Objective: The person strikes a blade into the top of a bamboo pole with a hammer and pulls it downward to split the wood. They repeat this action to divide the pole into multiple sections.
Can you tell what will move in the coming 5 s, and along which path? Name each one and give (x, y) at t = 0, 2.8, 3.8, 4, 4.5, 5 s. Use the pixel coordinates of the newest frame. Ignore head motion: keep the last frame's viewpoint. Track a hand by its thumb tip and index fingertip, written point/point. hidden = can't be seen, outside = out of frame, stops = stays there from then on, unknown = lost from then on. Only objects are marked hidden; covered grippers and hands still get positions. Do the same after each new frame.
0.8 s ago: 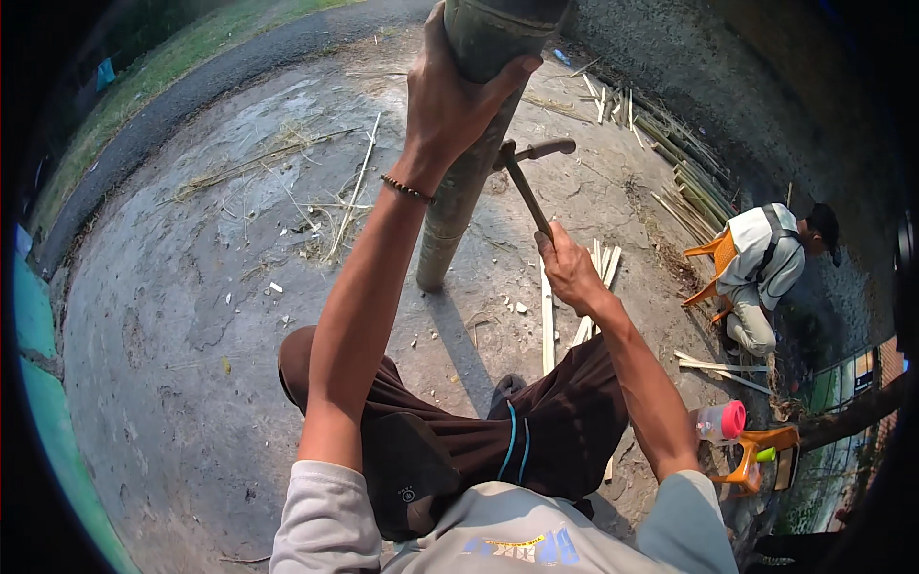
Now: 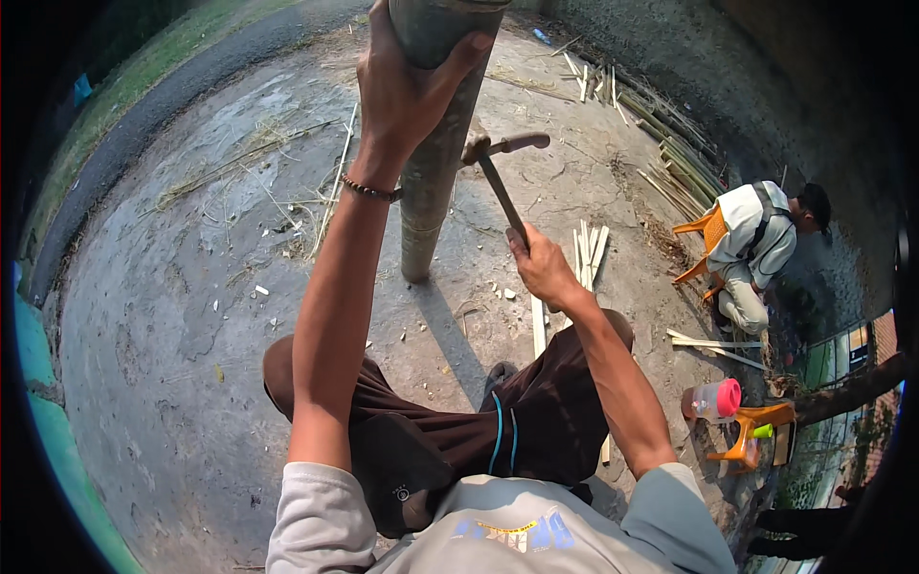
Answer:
bamboo pole: (438, 155) (404, 153) (317, 104) (378, 94) (405, 117) (408, 165)
machete with brown handle: (488, 149) (460, 183) (408, 142) (433, 139) (437, 150) (449, 167)
hammer with teal grip: (504, 198) (493, 255) (451, 260) (507, 249) (573, 156) (574, 92)
left hand: (493, 39)/outside (365, 47)/(339, 29) (276, 46)/(242, 48) (350, 32)/(287, 25) (441, 39)/(355, 1) (471, 64)/(368, 5)
right hand: (510, 230)/(518, 233) (591, 476)/(578, 480) (451, 273)/(453, 273) (478, 261)/(479, 263) (561, 143)/(556, 149) (572, 124)/(553, 130)

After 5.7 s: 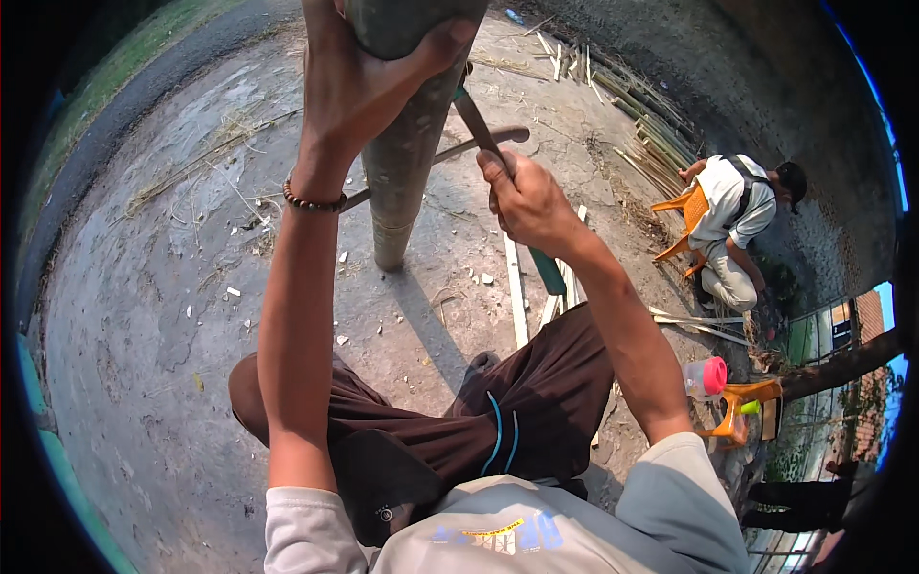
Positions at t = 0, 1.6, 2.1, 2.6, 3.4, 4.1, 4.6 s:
bamboo pole: (405, 143) (367, 161) (390, 174) (388, 168) (446, 164) (364, 97) (411, 139)
machete with brown handle: (442, 155) (442, 155) (442, 155) (442, 155) (396, 234) (405, 194) (422, 156)
hammer with teal grip: (497, 161) (504, 183) (565, 146) (585, 150) (505, 267) (500, 279) (605, 162)
left hand: (467, 24)/outside (430, 11)/outside (512, 30)/outside (478, 55)/outside (505, 38)/outside (355, 6)/outside outside
right hand: (485, 148)/(494, 171) (514, 164)/(524, 195) (586, 88)/(581, 126) (569, 149)/(551, 184) (494, 258)/(494, 274) (478, 273)/(479, 285) (582, 152)/(567, 131)

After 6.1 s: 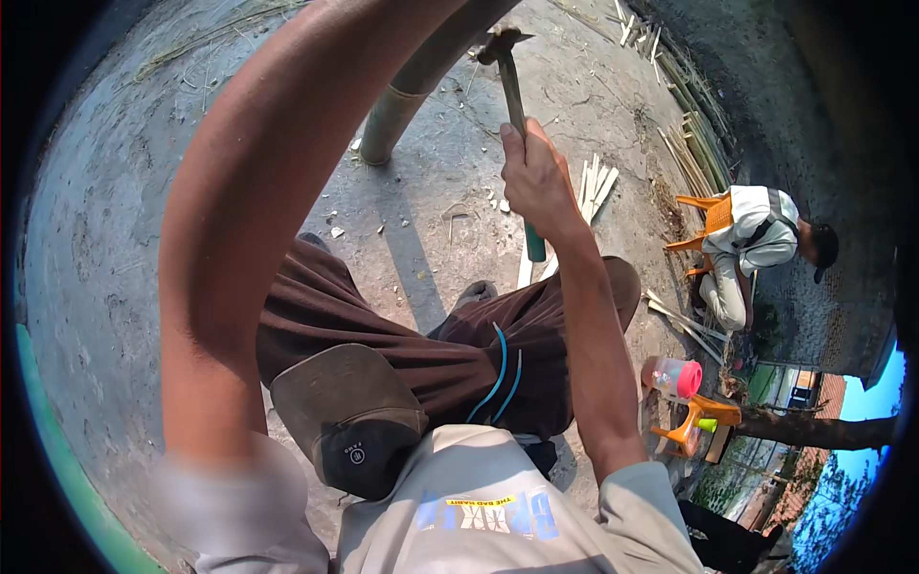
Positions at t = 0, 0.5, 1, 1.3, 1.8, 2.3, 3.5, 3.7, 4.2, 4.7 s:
bamboo pole: hidden hidden hidden (428, 42) outside outside outside (460, 11) (422, 4) (441, 17)
machete with brown handle: (520, 39) (520, 39) (520, 39) (463, 35) (374, 28) (405, 28) stops
hammer with teal grip: (518, 132) (526, 112) (519, 101) (569, 122) (691, 56) (700, 76) (678, 65) (503, 113) (659, 78) (589, 72)
right hand: (521, 118)/(526, 128) (520, 86)/(526, 114) (521, 97)/(525, 125) (555, 114)/(547, 146) (687, 3)/outside (712, 7)/(672, 26) outside/(636, 26) (493, 98)/(502, 127) (690, 14)/(648, 22) (546, 44)/(531, 78)

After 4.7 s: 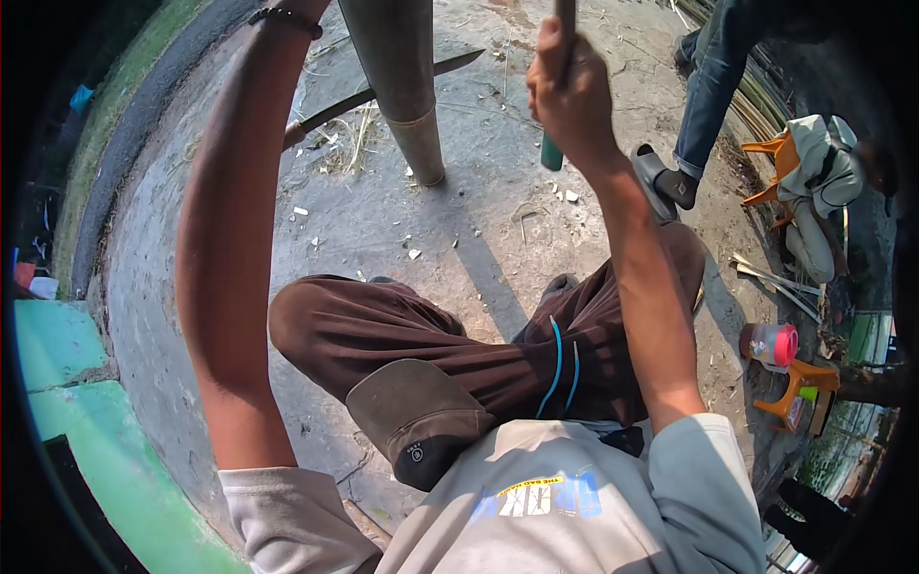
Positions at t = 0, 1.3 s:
bamboo pole: (398, 60) (353, 72)
hammer with teal grip: (561, 50) (608, 40)
right hand: (507, 41)/(513, 77) (596, 19)/(588, 54)

